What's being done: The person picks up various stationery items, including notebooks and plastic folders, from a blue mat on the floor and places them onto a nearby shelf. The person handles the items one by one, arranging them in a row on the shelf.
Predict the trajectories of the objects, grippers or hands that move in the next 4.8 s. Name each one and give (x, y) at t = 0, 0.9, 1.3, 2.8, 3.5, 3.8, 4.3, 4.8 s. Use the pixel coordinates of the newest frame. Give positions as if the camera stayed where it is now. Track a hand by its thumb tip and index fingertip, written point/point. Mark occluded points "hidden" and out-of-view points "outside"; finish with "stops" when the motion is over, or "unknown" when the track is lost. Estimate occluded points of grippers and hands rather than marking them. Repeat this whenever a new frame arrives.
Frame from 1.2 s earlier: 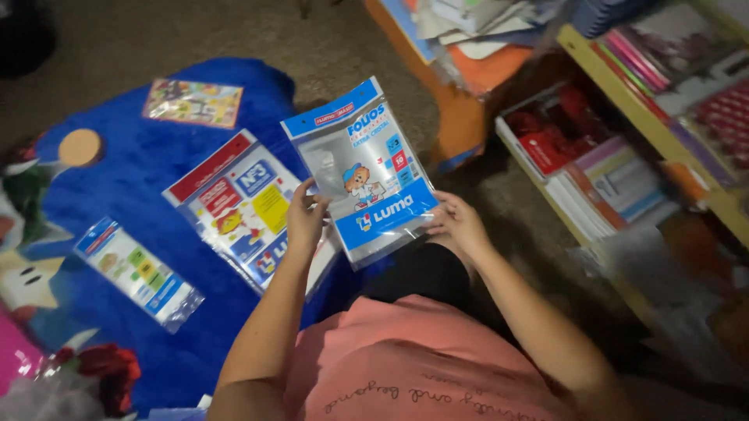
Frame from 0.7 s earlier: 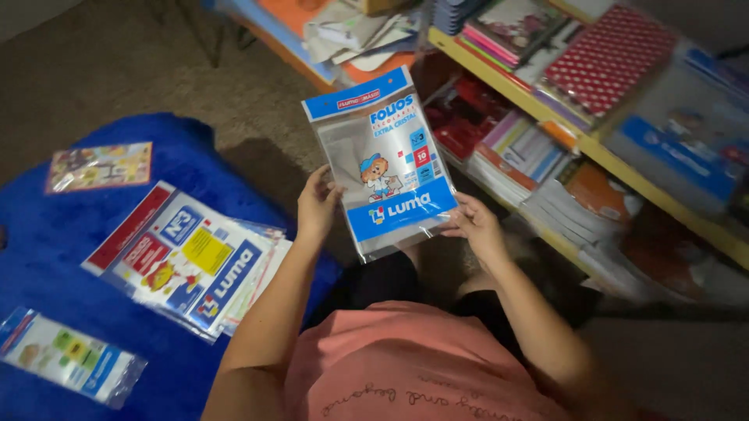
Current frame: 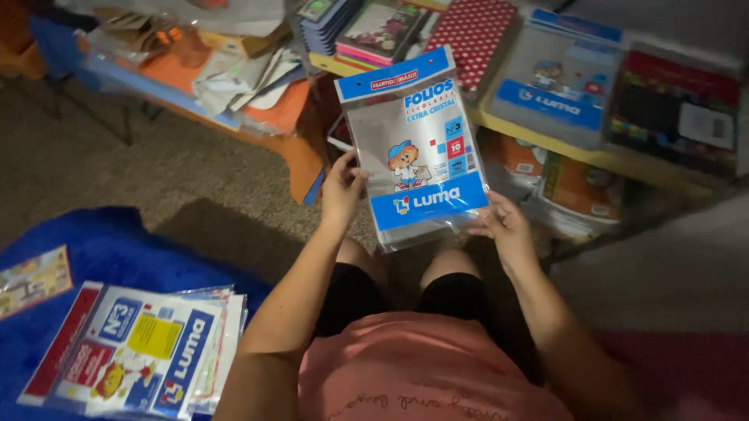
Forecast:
clear and blue Luma sheet protector pack: (414, 150) (523, 142) (547, 142) (559, 62) (560, 55) (563, 52) (555, 69) (555, 69)
left hand: (369, 173)/(359, 150) (467, 177)/(460, 137) (490, 175)/(501, 152) (491, 86)/(508, 65) (498, 82)/(512, 61) (523, 85)/(521, 62) (533, 111)/(525, 87) (503, 170)/(498, 146)
right hand: (484, 211)/(486, 191) (568, 226)/(581, 206) (581, 227)/(595, 208) (587, 114)/(602, 101) (556, 122)/(577, 110) (562, 122)/(586, 107) (560, 142)/(591, 123) (543, 184)/(576, 159)

